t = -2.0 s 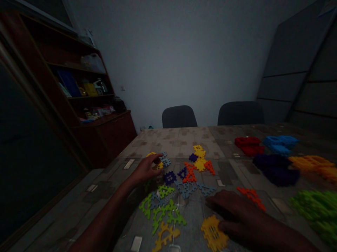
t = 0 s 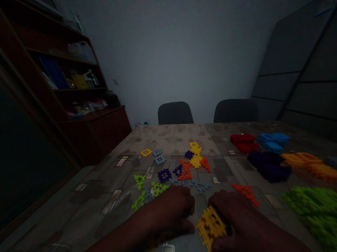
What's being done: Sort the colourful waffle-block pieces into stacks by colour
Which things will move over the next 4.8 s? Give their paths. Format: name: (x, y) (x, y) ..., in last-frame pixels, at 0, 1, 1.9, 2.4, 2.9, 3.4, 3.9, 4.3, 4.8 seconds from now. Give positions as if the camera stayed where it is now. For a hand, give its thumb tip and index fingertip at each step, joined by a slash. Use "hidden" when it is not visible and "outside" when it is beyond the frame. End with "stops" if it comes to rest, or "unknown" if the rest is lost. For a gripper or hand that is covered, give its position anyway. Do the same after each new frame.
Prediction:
stack of yellow waffle squares: (211, 228) (208, 233) (218, 212) (227, 222) stops
yellow arch-hole waffle square: (146, 152) (146, 152) (146, 152) (146, 152) (150, 155) (153, 157) (156, 160) stops
yellow window waffle square: (194, 145) (194, 145) (190, 157) (188, 162) (188, 162) (188, 162) (192, 161) (214, 192) (224, 220)
solid yellow waffle square: (196, 162) (196, 162) (195, 164) (190, 185) stops
orange waffle triangle: (185, 174) (185, 174) (184, 176) (175, 190) stops
grey waffle square: (160, 160) (160, 160) (160, 160) (160, 160) (160, 160) (169, 161) (166, 161) stops
grey waffle square: (157, 153) (157, 153) (157, 153) (157, 153) (157, 153) (168, 154) stops
left hand: (191, 239)/(191, 218) (178, 202)/(179, 194) (204, 153)/(203, 147) (182, 163)/(184, 161) unknown
right hand: (218, 249)/(211, 216) (207, 248)/(197, 224) (215, 215)/(213, 209) (223, 208)/(213, 198) (243, 187)/(231, 177) (232, 184)/(221, 174) (231, 185)/(220, 178) (234, 179)/(224, 173) (233, 187)/(222, 178)

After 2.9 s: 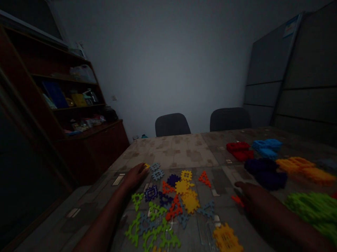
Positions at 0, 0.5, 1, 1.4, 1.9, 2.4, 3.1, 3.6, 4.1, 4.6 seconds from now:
stack of yellow waffle squares: (227, 239) (227, 239) (227, 239) (227, 239) (227, 239) (227, 244) stops
yellow arch-hole waffle square: (147, 170) (151, 173) (154, 175) stops
yellow window waffle square: (186, 176) (186, 176) (190, 173) (214, 206) (226, 237) hidden hidden hidden hidden hidden
solid yellow waffle square: (182, 187) (182, 187) (182, 187) (182, 187) (182, 187) (182, 187) (183, 193) (173, 195) stops
orange waffle triangle: (175, 209) (175, 209) (175, 209) (175, 209) (175, 209) (175, 209) (174, 216) (173, 218) stops
grey waffle square: (157, 175) (167, 175) (164, 175) stops
grey waffle square: (155, 167) (166, 168) stops
right hand: (244, 199)/(231, 188) (231, 195)/(220, 186) (230, 197)/(220, 190) (233, 190)/(223, 184) (233, 199)/(221, 189) outside/(215, 231) unknown

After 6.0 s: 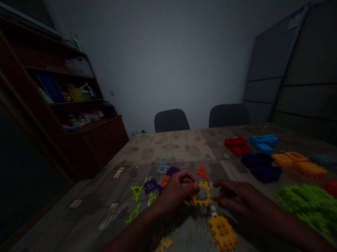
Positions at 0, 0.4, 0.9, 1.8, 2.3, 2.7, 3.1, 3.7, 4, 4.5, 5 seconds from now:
stack of yellow waffle squares: (223, 232) (223, 232) (222, 234) (222, 236) (227, 215) (222, 234) (223, 235) (223, 235) (223, 235) (225, 232) (230, 235)
yellow arch-hole waffle square: (178, 186) (212, 206) (196, 199) (192, 206) (193, 210) (192, 214) stops
solid yellow waffle square: (171, 187) (171, 187) (171, 187) (171, 187) (171, 187) (171, 187) (174, 189) (174, 189) (174, 189) (174, 189) (180, 193)
right hand: (220, 200)/(211, 191) (212, 194)/(211, 202) outside/(216, 225) outside/(217, 231) (237, 231)/(223, 211) outside/(213, 223) (242, 247)/(213, 222) (241, 249)/(215, 225) (245, 248)/(215, 224) (246, 244)/(216, 221) (246, 243)/(219, 220)

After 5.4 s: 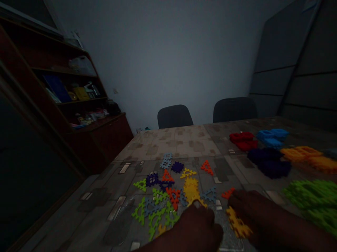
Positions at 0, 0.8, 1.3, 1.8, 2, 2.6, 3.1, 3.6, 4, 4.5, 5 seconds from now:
yellow arch-hole waffle square: (199, 202) (191, 198) (188, 201) (171, 182) (170, 181) stops
solid yellow waffle square: (188, 200) (195, 228) stops
solid yellow waffle square: (191, 188) (191, 188) (191, 188) (191, 188) (192, 188) (197, 198) (197, 226) (198, 228) (200, 232) (195, 226) (195, 226)
left hand: (217, 250)/(212, 240) (191, 207)/(190, 189) (184, 202)/(185, 194) (170, 177)/(175, 172) (187, 200)/(190, 188) (194, 204)/(202, 187) (197, 244)/(199, 213) outside/(201, 220) outside/(203, 221) (193, 201)/(193, 195) (195, 194)/(194, 186)
right hand: (254, 233)/(229, 213) (259, 243)/(226, 206) (257, 243)/(225, 205) (256, 240)/(227, 200) (258, 240)/(227, 199) (249, 229)/(225, 197) (243, 223)/(222, 197) (244, 223)/(224, 197) (243, 220)/(223, 196) (238, 212)/(221, 199) (237, 209)/(223, 200)

